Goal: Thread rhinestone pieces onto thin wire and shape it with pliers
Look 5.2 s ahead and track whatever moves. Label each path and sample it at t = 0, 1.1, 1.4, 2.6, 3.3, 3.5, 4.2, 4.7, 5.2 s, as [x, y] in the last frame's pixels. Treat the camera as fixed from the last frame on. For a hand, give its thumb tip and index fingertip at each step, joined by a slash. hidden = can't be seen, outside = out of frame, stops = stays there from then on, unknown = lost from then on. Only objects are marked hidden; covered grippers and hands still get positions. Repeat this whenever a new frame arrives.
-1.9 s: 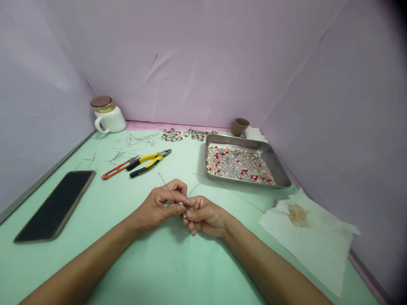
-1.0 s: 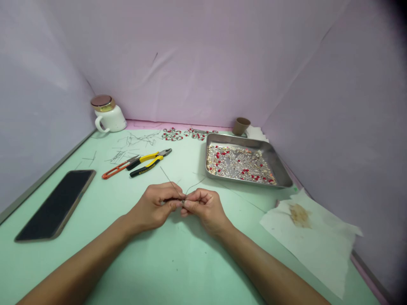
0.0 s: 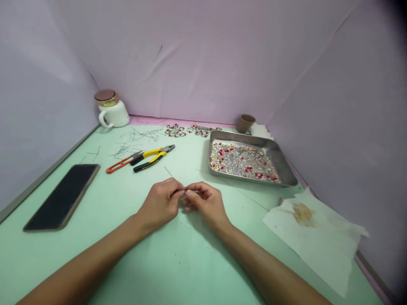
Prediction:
thin wire strands with rhinestone: [185, 192] [182, 190] [185, 191] [188, 190] [187, 190] [188, 190] [188, 189] [188, 185] [187, 188]
left hand: [182, 192]/[185, 199] [180, 191]/[180, 195] [183, 190]/[181, 192] [183, 193]/[186, 203] [183, 195]/[186, 203] [183, 193]/[187, 198] [181, 192]/[194, 190] [157, 183]/[166, 185] [169, 179]/[173, 174]

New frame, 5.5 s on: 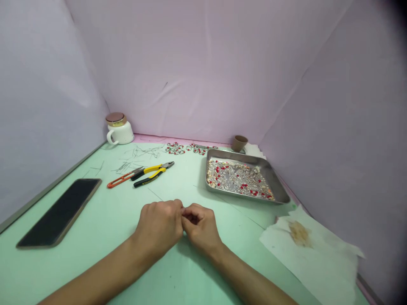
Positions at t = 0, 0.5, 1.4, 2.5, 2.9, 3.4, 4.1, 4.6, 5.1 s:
thin wire strands with rhinestone: [183, 210] [184, 201] [191, 198] [202, 193] [202, 193] [200, 193] [196, 199] [196, 200] [199, 199]
yellow and black pliers: [154, 172] [154, 172] [154, 175] [172, 211] [175, 212] [175, 214] [173, 217] [160, 201] [156, 204]
left hand: [175, 212]/[175, 221] [142, 168]/[145, 170] [144, 188]/[148, 185] [172, 227]/[178, 214] [175, 229]/[179, 218] [173, 228]/[173, 233] [166, 240]/[174, 233] [155, 212]/[160, 206] [154, 226]/[163, 206]
right hand: [181, 218]/[177, 219] [182, 209]/[183, 208] [190, 201]/[193, 202] [205, 194]/[207, 196] [203, 196]/[205, 198] [201, 194]/[201, 198] [196, 200]/[197, 206] [198, 202]/[200, 208] [200, 199]/[201, 206]

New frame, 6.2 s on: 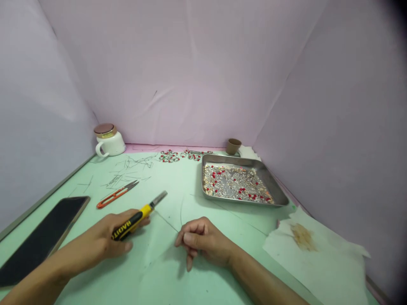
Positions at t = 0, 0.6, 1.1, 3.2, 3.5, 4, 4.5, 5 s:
thin wire strands with rhinestone: [180, 233] [185, 221] [188, 217] [185, 235] [189, 217] [188, 212] [182, 232] [176, 250]
yellow and black pliers: [140, 216] [152, 238] [158, 239] [121, 194] [145, 208] [145, 211] [138, 218] [138, 218]
left hand: [133, 245]/[153, 219] [134, 271]/[159, 239] [145, 263]/[159, 257] [126, 214]/[134, 204] [145, 224]/[146, 213] [146, 224]/[148, 212] [174, 237]/[174, 229] [178, 246]/[175, 253]
right hand: [185, 238]/[180, 243] [190, 224]/[188, 237] [191, 212]/[187, 231] [187, 238]/[191, 250] [190, 215]/[185, 222] [188, 213]/[189, 212] [182, 232]/[185, 226] [176, 246]/[179, 241]

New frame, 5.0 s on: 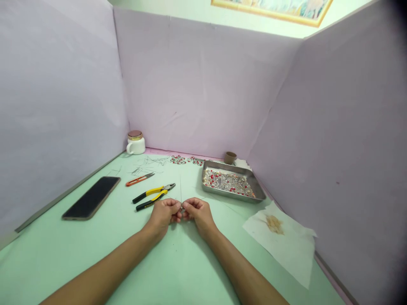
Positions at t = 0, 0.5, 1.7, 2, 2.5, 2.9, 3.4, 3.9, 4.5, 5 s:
left hand: [184, 205]/[181, 209] [185, 208]/[183, 211] [184, 208]/[181, 211] [184, 210]/[181, 210] [182, 207]/[180, 209] [183, 207]/[182, 209] [189, 216]/[192, 219] [184, 206]/[182, 208] [185, 206]/[181, 207] [182, 206]/[179, 204]
right hand: [183, 204]/[184, 205] [183, 205]/[185, 208] [183, 205]/[185, 208] [184, 207]/[184, 210] [189, 203]/[186, 206] [208, 195]/[208, 191] [187, 207]/[185, 211] [225, 190]/[220, 185] [196, 201]/[194, 203] [214, 193]/[209, 194]

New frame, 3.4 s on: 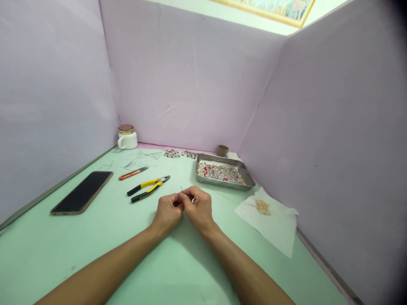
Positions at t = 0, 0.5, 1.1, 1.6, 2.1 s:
left hand: [185, 204]/[189, 206] [180, 195]/[178, 197] [181, 195]/[177, 196] [178, 195]/[175, 194] [180, 194]/[178, 198]
right hand: [183, 195]/[181, 198] [219, 177]/[214, 173] [192, 190]/[190, 192] [208, 181]/[204, 183] [224, 165]/[223, 165]

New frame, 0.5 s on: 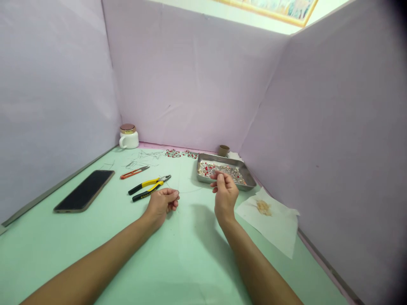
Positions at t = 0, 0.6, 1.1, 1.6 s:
right hand: [219, 176]/[215, 173] [192, 189]/[190, 191] [209, 181]/[205, 183] [224, 165]/[223, 165]

